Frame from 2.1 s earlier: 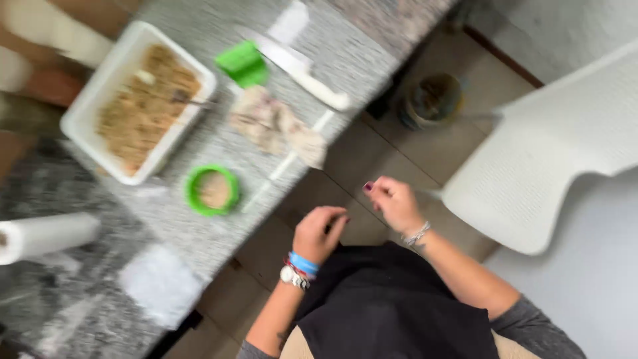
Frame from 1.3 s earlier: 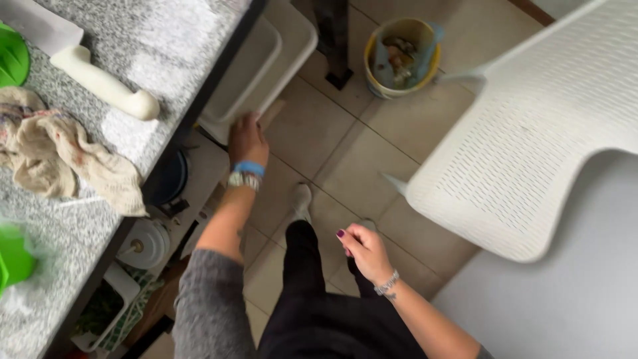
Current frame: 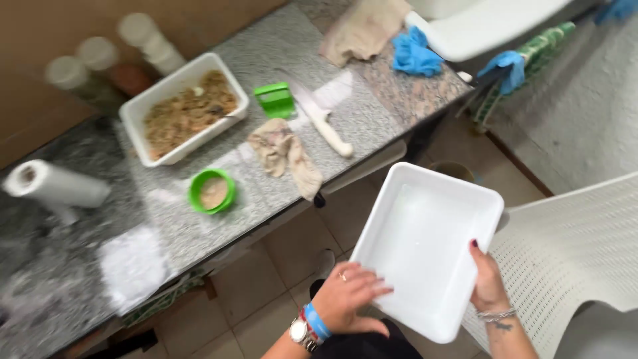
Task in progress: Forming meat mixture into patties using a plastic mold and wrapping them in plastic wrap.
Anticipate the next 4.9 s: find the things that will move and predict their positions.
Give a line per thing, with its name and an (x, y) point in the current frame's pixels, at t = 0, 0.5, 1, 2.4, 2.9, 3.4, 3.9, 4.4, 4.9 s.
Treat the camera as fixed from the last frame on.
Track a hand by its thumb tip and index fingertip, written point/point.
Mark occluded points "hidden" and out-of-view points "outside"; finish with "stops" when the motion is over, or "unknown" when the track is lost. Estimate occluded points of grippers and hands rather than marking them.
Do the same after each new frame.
white plastic tub for patties: (427, 247) (386, 168) (386, 113) (316, 106) stops
white-handled knife: (319, 118) (295, 118) (282, 65) (261, 58) stops
green ring mold: (211, 191) (211, 191) (211, 191) (211, 191) (211, 191) (174, 215) (143, 226) stops
green press with handle: (275, 100) (275, 100) (275, 100) (261, 100) (239, 114) stops
left hand: (380, 304)/(385, 281) (323, 134)/(293, 130) (298, 90)/(280, 74) (246, 98)/(245, 89) (170, 222)/(167, 220) (155, 228)/(152, 218) (145, 228)/(143, 215) (191, 208)/(190, 207) (195, 201)/(188, 190)
right hand: (470, 238)/(449, 232) (439, 153)/(451, 150) (430, 89)/(431, 87) (351, 71)/(358, 51) (237, 193)/(232, 174) (186, 200)/(194, 192) (261, 196)/(262, 194) (252, 210)/(258, 202) (261, 210)/(259, 198)

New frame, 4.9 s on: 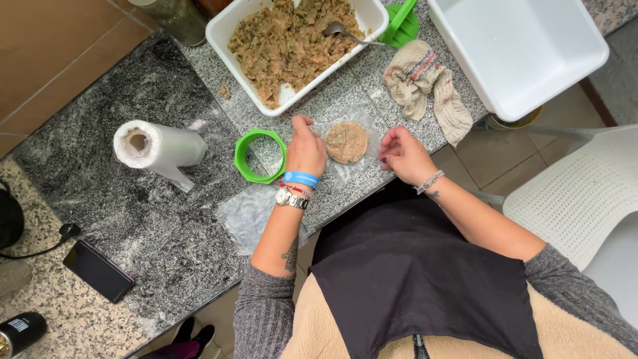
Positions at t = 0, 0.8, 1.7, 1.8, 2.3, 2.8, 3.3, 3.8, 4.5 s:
meat patty in plastic film: (346, 142) (348, 141) (336, 146) (343, 147) (482, 56) (470, 46) (478, 48) stops
left hand: (313, 137)/(307, 122) (317, 141)/(310, 117) (301, 138)/(295, 125) (306, 139)/(298, 126) (454, 81)/(444, 65) (463, 72)/(466, 65) (392, 139)/(380, 139) (229, 238)/(225, 233) (244, 237)/(230, 231)
right hand: (386, 158)/(386, 144) (383, 157)/(380, 153) (375, 149)/(374, 145) (385, 144)/(384, 140) (523, 11)/(518, 13) (486, 6)/(482, 8) (417, 79)/(436, 74) (271, 219)/(272, 207) (255, 231)/(255, 214)

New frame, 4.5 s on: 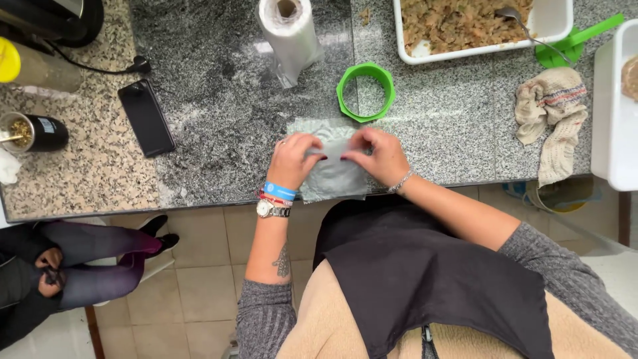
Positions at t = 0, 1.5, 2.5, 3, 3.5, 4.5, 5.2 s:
metal spoon: (521, 27) (532, 26) (447, 46) (454, 23) (444, 35) (455, 91) (477, 124)
portion of meat mixture: hidden hidden hidden hidden hidden (431, 86) (460, 119)
clear plastic sheet: (332, 158) (470, 107) stops
left hand: (325, 159)/(317, 145) (437, 108)/(432, 51) (420, 83)/(394, 12) (414, 81)/(389, 10) (411, 82)/(388, 10) (398, 101)/(392, 28) (451, 141)/(477, 103)
right hand: (345, 157)/(353, 140) (552, 69)/(557, 46) (483, 61)/(470, 38) (479, 52)/(471, 26) (481, 51)/(461, 35) (507, 93)/(490, 85) (500, 146)/(494, 132)

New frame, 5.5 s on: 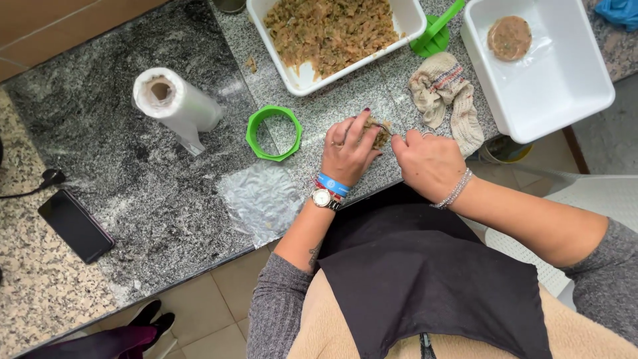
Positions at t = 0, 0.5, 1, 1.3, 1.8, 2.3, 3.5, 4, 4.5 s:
metal spoon: (388, 133) (387, 131) (393, 129) (399, 140) (400, 128) (393, 28) (398, 47) stops
crumpled beige cloth: (446, 96) (446, 96) (446, 96) (446, 96) (446, 96) (446, 96) (444, 84) (459, 100) (459, 100)
left hand: (379, 151)/(377, 126) (380, 144)/(378, 126) (372, 148)/(364, 132) (372, 148)/(364, 132) (376, 148)/(370, 120) (384, 155)/(376, 115) (424, 85)/(423, 87) (380, 170)/(382, 157) (265, 218)/(236, 205)
right hand: (405, 153)/(401, 146) (400, 153)/(399, 146) (417, 152)/(404, 138) (431, 155)/(416, 146) (443, 140)/(423, 134) (422, 49)/(409, 35) (451, 81)/(456, 81) (411, 125)/(412, 117) (301, 206)/(296, 204)

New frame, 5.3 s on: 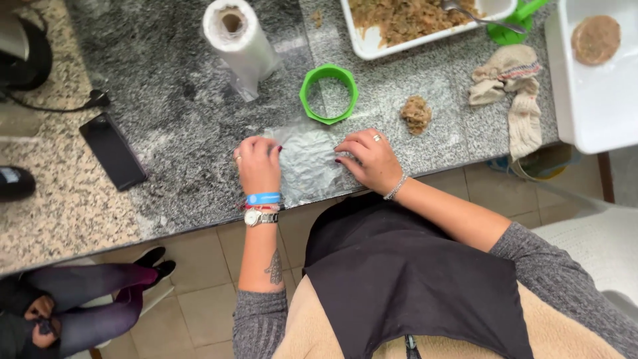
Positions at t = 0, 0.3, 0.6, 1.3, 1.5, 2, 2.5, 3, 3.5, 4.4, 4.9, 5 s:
green ring mold: (329, 94) (329, 94) (329, 94) (329, 94) (329, 94) (329, 94) (329, 94) (329, 94) (426, 115) (444, 117) stops
green press with handle: (515, 22) (515, 22) (515, 22) (515, 22) (515, 22) (515, 22) (515, 22) (515, 22) (515, 22) (515, 22) (542, 34) (550, 39)
clear plastic sheet: (305, 160) (308, 162) (315, 161) (425, 139) (434, 112) (431, 108) (424, 119) (439, 123) stops
left hand: (278, 150)/(266, 139) (282, 159)/(281, 154) (299, 168)/(282, 138) (408, 140)/(405, 133) (413, 106)/(411, 110) (407, 103)/(401, 106) (409, 109)/(399, 108) (388, 111)/(339, 90) (441, 139)/(408, 83) (455, 146)/(432, 85) (456, 149)/(432, 90) (455, 150)/(432, 92)
right hand: (339, 161)/(339, 151) (326, 164)/(338, 124) (343, 149)/(341, 145) (461, 116)/(452, 121) (471, 84)/(464, 92) (454, 85)/(464, 84) (442, 95)/(455, 90) (463, 84)/(488, 75) (448, 106)/(439, 91) (505, 95)/(504, 86) (577, 24)/(566, 26) (592, 30)/(583, 31)

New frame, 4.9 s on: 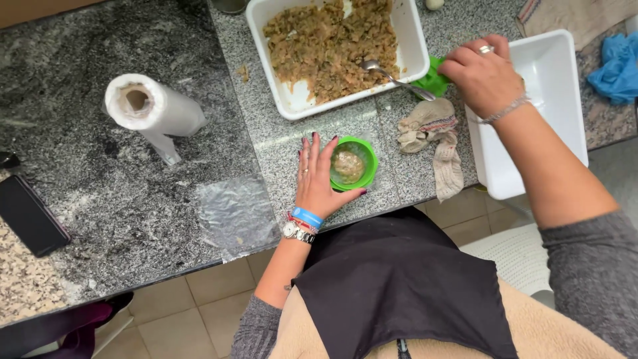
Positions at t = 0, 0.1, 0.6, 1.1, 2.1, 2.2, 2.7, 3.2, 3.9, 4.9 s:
green ring mold: (351, 164) (349, 163) (343, 162) (341, 160) (337, 161) (341, 166) (340, 169) (339, 166) (213, 154) (224, 159)
green press with handle: (435, 77) (438, 85) (356, 165) (346, 158) (343, 159) (345, 164) (345, 167) (351, 163) (402, 152) (402, 152)
left hand: (363, 192)/(333, 138) (362, 193)/(334, 139) (359, 188)/(329, 136) (351, 183)/(330, 134) (352, 189)/(329, 139) (352, 190)/(328, 139) (351, 192)/(329, 143) (351, 194)/(328, 142) (246, 171)/(199, 135) (312, 144)/(308, 134)
right hand: (457, 74)/(448, 74) (465, 84)/(458, 84) (364, 190)/(374, 175) (340, 185)/(351, 174) (334, 189)/(345, 180) (336, 191)/(346, 183) (333, 193)/(345, 184) (348, 190)/(361, 183) (354, 203)/(358, 198) (376, 173)/(386, 170)

